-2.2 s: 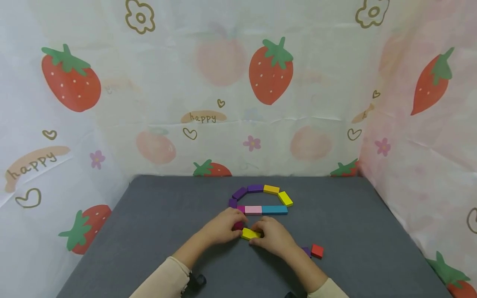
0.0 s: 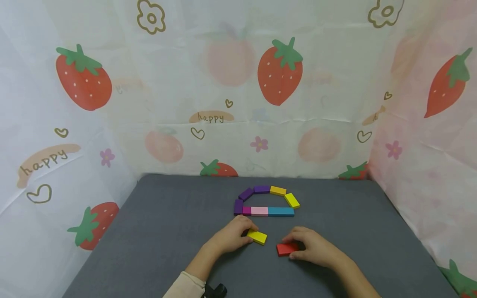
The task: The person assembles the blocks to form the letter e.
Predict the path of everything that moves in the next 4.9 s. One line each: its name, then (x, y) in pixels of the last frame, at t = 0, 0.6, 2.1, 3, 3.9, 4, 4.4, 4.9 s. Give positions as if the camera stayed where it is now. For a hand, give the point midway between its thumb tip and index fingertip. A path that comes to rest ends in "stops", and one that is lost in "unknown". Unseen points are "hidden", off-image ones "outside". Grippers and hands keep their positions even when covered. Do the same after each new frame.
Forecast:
long red block: (287, 249) (282, 243) (276, 241) stops
left hand: (252, 229) (252, 230) (252, 229) (252, 230) (257, 232) (259, 232) (265, 234) (268, 237)
right hand: (278, 243) (274, 237) (269, 236) (268, 237) (268, 236) (268, 236) (271, 233) (276, 228)

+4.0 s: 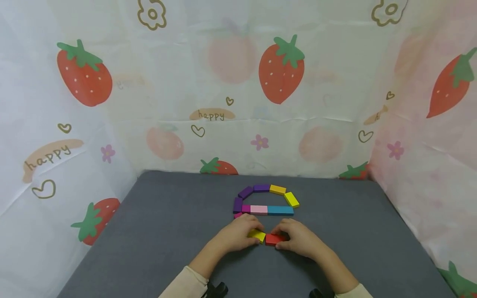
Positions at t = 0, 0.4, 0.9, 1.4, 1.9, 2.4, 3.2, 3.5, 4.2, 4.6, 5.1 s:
small purple square block: hidden hidden (311, 256) (311, 256) (311, 256) (310, 256) (310, 256) (309, 252) (298, 242) (294, 241) (291, 242)
left hand: (258, 230) (264, 232) (267, 235) stops
right hand: (267, 234) (270, 231) (275, 226) (289, 228) (299, 239) (301, 248) (301, 248) (300, 245) (291, 235) (286, 235) (284, 235)

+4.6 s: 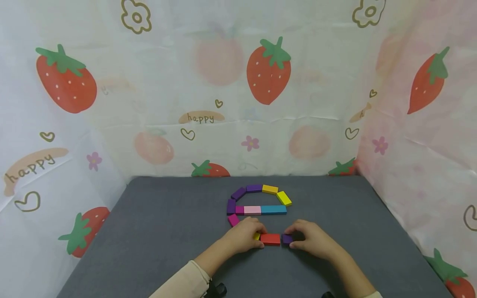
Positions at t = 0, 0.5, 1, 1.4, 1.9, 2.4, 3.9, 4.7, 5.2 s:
right hand: (280, 233) (278, 234) (278, 234) (278, 234) (282, 233) (299, 233) (305, 243) stops

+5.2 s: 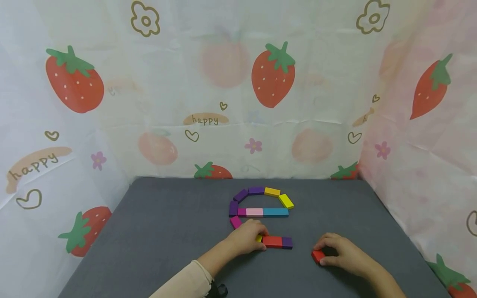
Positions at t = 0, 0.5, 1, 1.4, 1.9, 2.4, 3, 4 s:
small red square block: (318, 257) (314, 249) (307, 244) (302, 242) (299, 242) stops
right hand: (307, 248) (303, 243) (297, 239) (292, 236) stops

